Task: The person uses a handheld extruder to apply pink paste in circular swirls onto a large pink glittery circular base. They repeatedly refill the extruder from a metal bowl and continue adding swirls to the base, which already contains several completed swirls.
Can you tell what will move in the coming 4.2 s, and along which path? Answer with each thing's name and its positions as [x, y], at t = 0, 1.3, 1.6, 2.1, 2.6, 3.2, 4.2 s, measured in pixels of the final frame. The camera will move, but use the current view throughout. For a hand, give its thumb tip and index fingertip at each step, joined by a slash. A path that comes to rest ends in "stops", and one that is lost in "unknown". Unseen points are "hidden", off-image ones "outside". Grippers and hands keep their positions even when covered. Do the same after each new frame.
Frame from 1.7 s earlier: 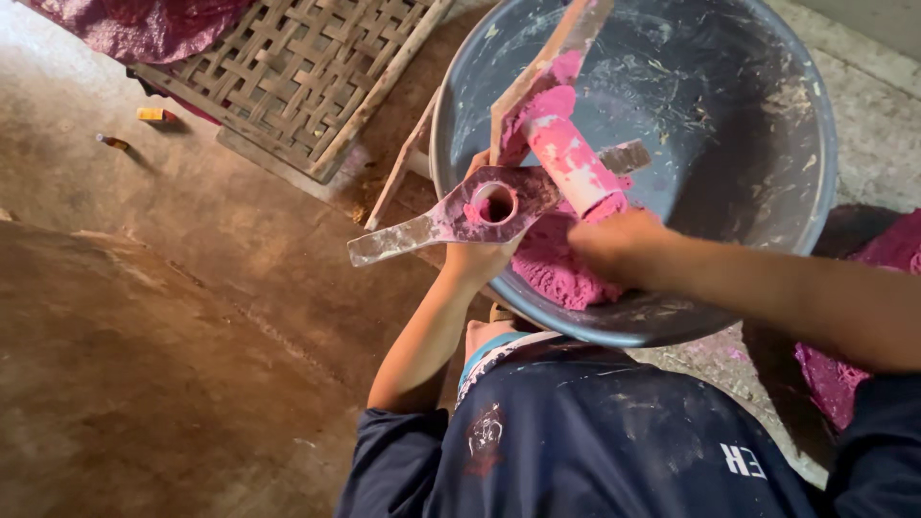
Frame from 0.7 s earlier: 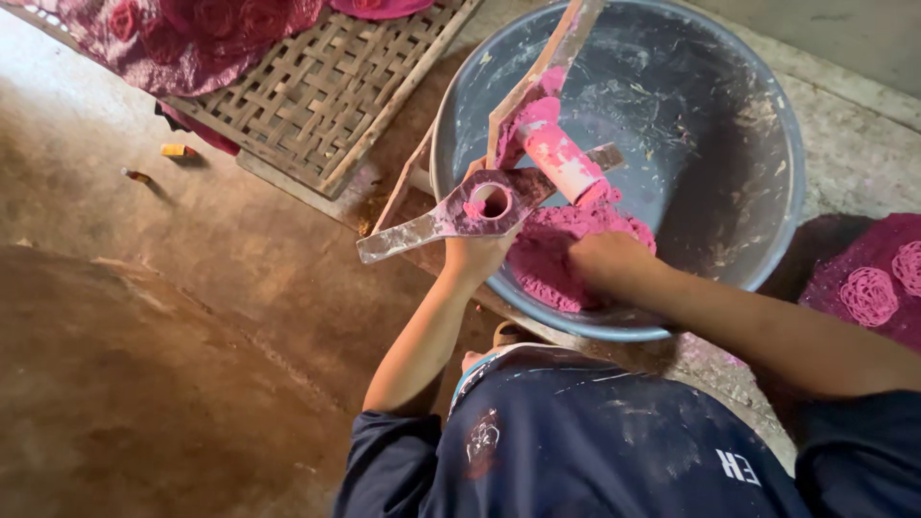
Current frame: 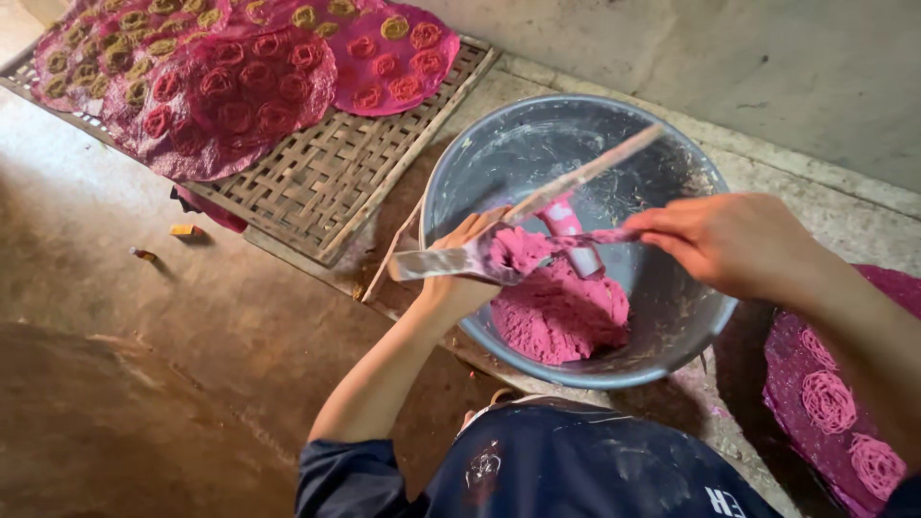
wooden handheld extruder press: [511, 235] [501, 202] [525, 231] [527, 220] [599, 242] [838, 410] outside
flat spatula stick: [590, 239] [581, 254] [647, 242] [633, 254] [587, 265] [543, 276] [543, 276]
left hand: [521, 267]/[511, 209] [505, 213]/[480, 159] [552, 272]/[543, 215] [538, 247]/[526, 205] [550, 309]/[576, 298] [835, 454]/[881, 438] [874, 236]/[894, 255]
right hand: [648, 244]/[631, 224] [617, 255]/[599, 241] [578, 267]/[576, 253] [598, 259]/[587, 235] [699, 244]/[698, 155] [917, 474]/[920, 418] outside

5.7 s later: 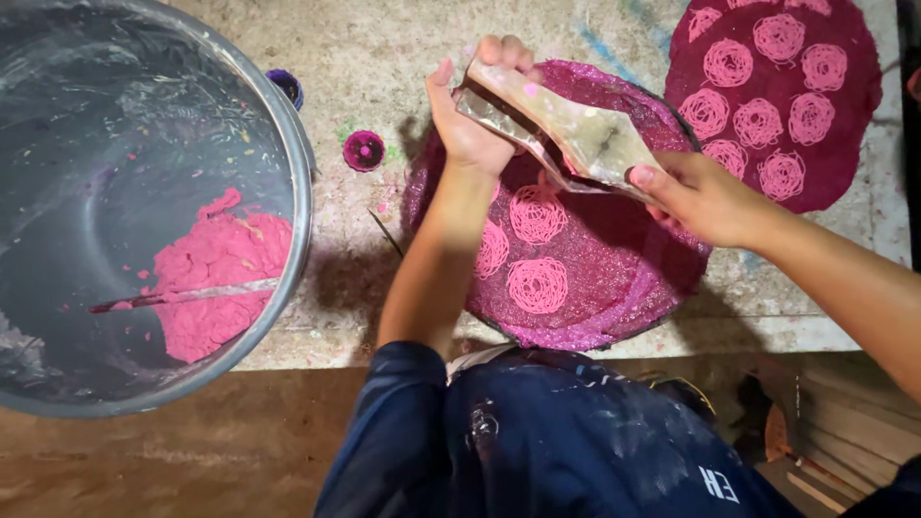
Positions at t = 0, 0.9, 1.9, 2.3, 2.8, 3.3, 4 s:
wooden handheld extruder press: [578, 147] [666, 213] [654, 186] [671, 178] [682, 158] [760, 192] [552, 358]
left hand: [451, 63]/[489, 67] [529, 107]/[574, 130] [528, 83]/[555, 115] [557, 78]/[583, 102] [589, 190]/[600, 162] [584, 216]/[598, 202] [557, 326]/[589, 234]
right hand: [637, 171]/[640, 197] [720, 230]/[708, 284] [707, 210]/[707, 240] [731, 200]/[730, 228] [727, 193]/[713, 207] [821, 252]/[746, 253] [675, 416]/[701, 310]

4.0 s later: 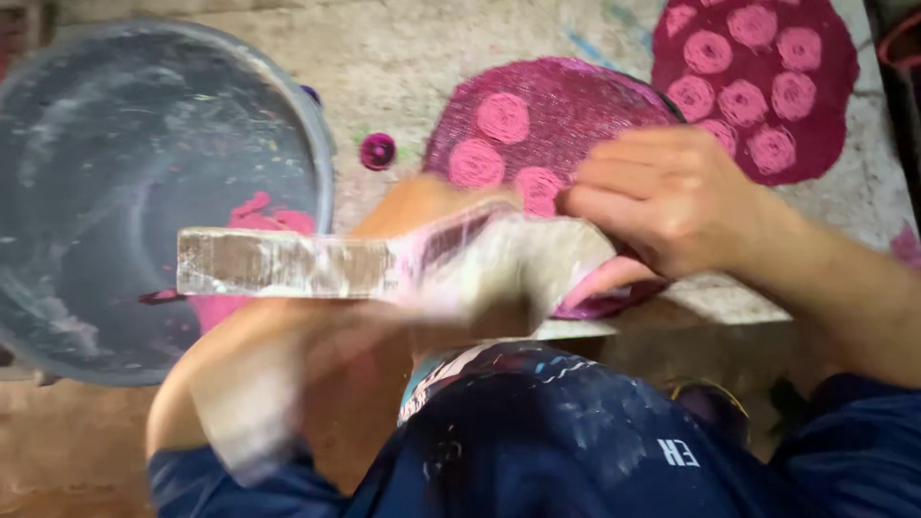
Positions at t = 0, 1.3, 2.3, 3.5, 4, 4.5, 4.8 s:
wooden handheld extruder press: [468, 266] outside outside outside outside outside outside
flat spatula stick: hidden hidden [188, 357] [95, 297] [94, 307] [63, 348] [84, 299]
left hand: [478, 247]/[497, 166] outside outside outside outside outside outside
right hand: [570, 305]/[579, 209] [203, 316]/[210, 306] [151, 382]/[150, 368] outside outside [42, 396]/outside [47, 356]/outside

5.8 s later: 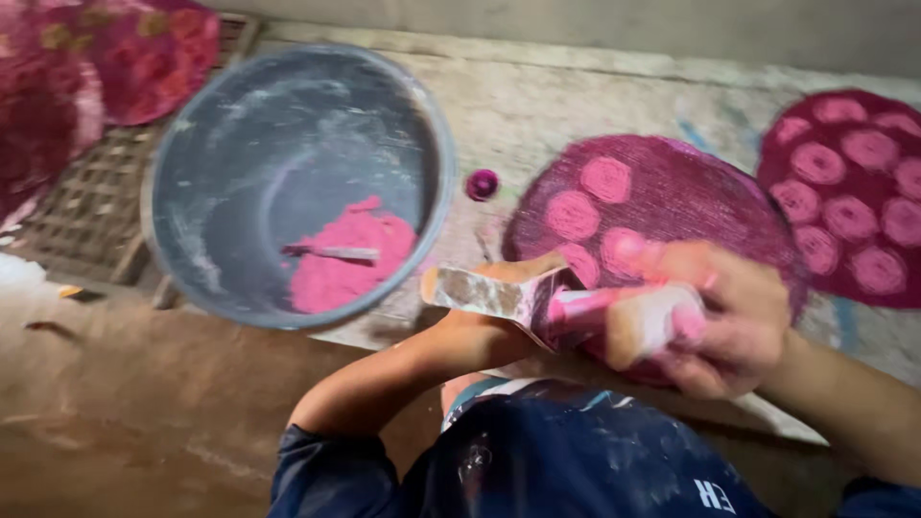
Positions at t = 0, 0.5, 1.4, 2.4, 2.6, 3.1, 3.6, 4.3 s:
wooden handheld extruder press: [576, 309] [707, 287] [811, 239] [655, 236] [663, 221] [659, 208] [666, 201] [729, 206]
round pink glittery mesh base: [655, 245] [655, 245] [634, 255] [630, 233] stops
left hand: [573, 344]/[564, 304] [700, 327]/[701, 271] [547, 185]/[563, 158] [565, 167]/[582, 166] [576, 155]/[591, 158] [569, 139]/[587, 140] [574, 130]/[599, 128] [600, 261]/[610, 237]
right hand: [670, 346]/[696, 300] [821, 382]/[723, 304] [871, 315]/[776, 280] [714, 257]/[702, 310] [716, 243]/[721, 300] [715, 233]/[720, 289] [721, 226]/[726, 270] [783, 236]/[747, 272]

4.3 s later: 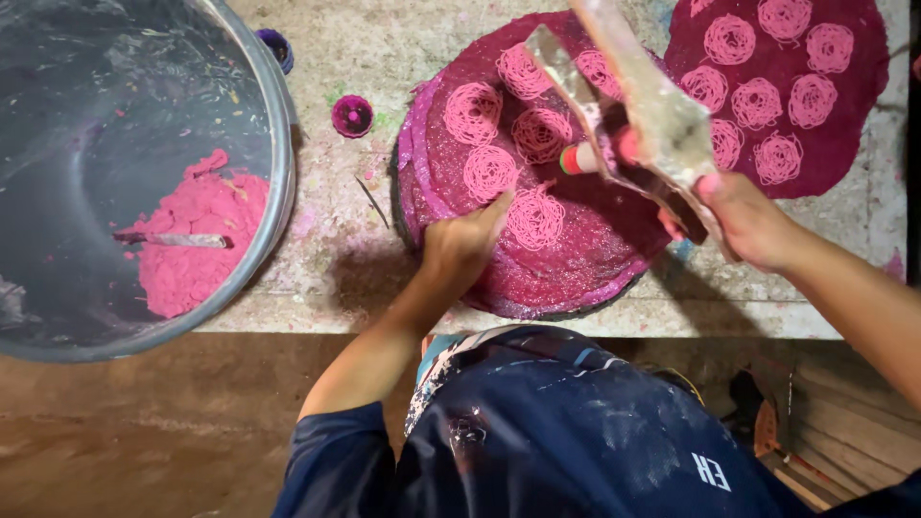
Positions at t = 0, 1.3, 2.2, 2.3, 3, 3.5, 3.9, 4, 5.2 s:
wooden handheld extruder press: [645, 137] [757, 266] [668, 266] [661, 261] [553, 158] [552, 161] [558, 150] [564, 159] [678, 185]
left hand: [503, 219]/[511, 188] [631, 380]/[609, 325] [315, 176]/[274, 111] [371, 178]/[360, 101] [442, 56]/[465, 74] [434, 60]/[457, 79] [442, 48]/[470, 64] [447, 56]/[473, 74] [462, 225]/[466, 212]
right hand: [708, 177]/[664, 212] [755, 289]/[687, 338] [645, 337]/[607, 380] [600, 415]/[600, 447] [612, 182]/[611, 237] [605, 185]/[614, 243] [614, 173]/[622, 227] [618, 180]/[629, 236] [749, 243]/[658, 245]

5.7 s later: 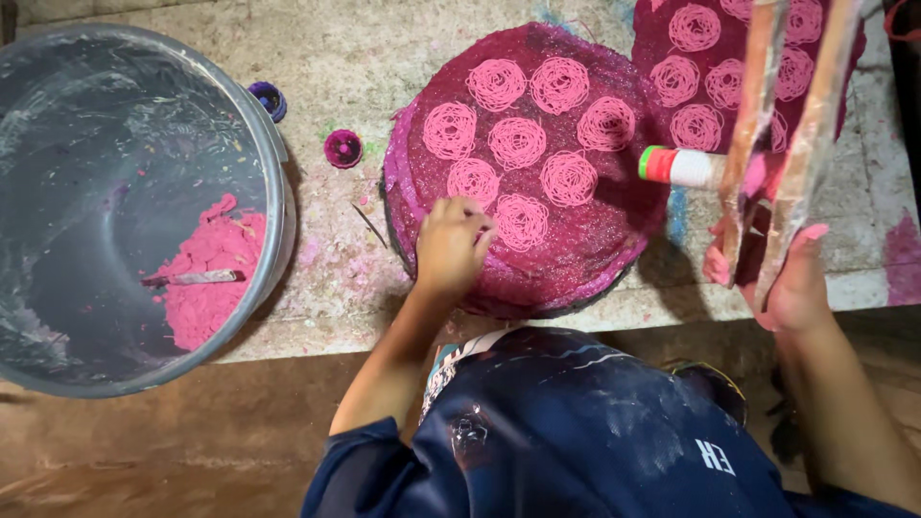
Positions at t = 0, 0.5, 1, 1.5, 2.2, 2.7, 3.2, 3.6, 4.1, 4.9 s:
wooden handheld extruder press: [760, 170] [775, 183] [748, 190] [550, 180] [532, 147] [527, 144] [537, 133] [546, 119] [664, 144] [783, 185]
pink paste swirl: [520, 222] [534, 223] [329, 230] hidden hidden hidden hidden hidden hidden hidden
left hand: [490, 233]/[487, 230] [549, 248]/[547, 202] [329, 243]/[316, 225] [397, 94]/[448, 97] [398, 80]/[432, 99] [394, 77]/[427, 96] [428, 94]/[475, 80] [479, 193]/[475, 149] [542, 246]/[553, 224] [378, 209]/[377, 187]
right hand: [832, 229]/[717, 238] [833, 249]/[719, 253] [800, 255]/[697, 250] [612, 181]/[610, 232] [579, 154]/[604, 190] [579, 151]/[607, 192] [589, 146]/[596, 164] [590, 140]/[585, 148] [710, 191]/[650, 202] [811, 247]/[719, 244]

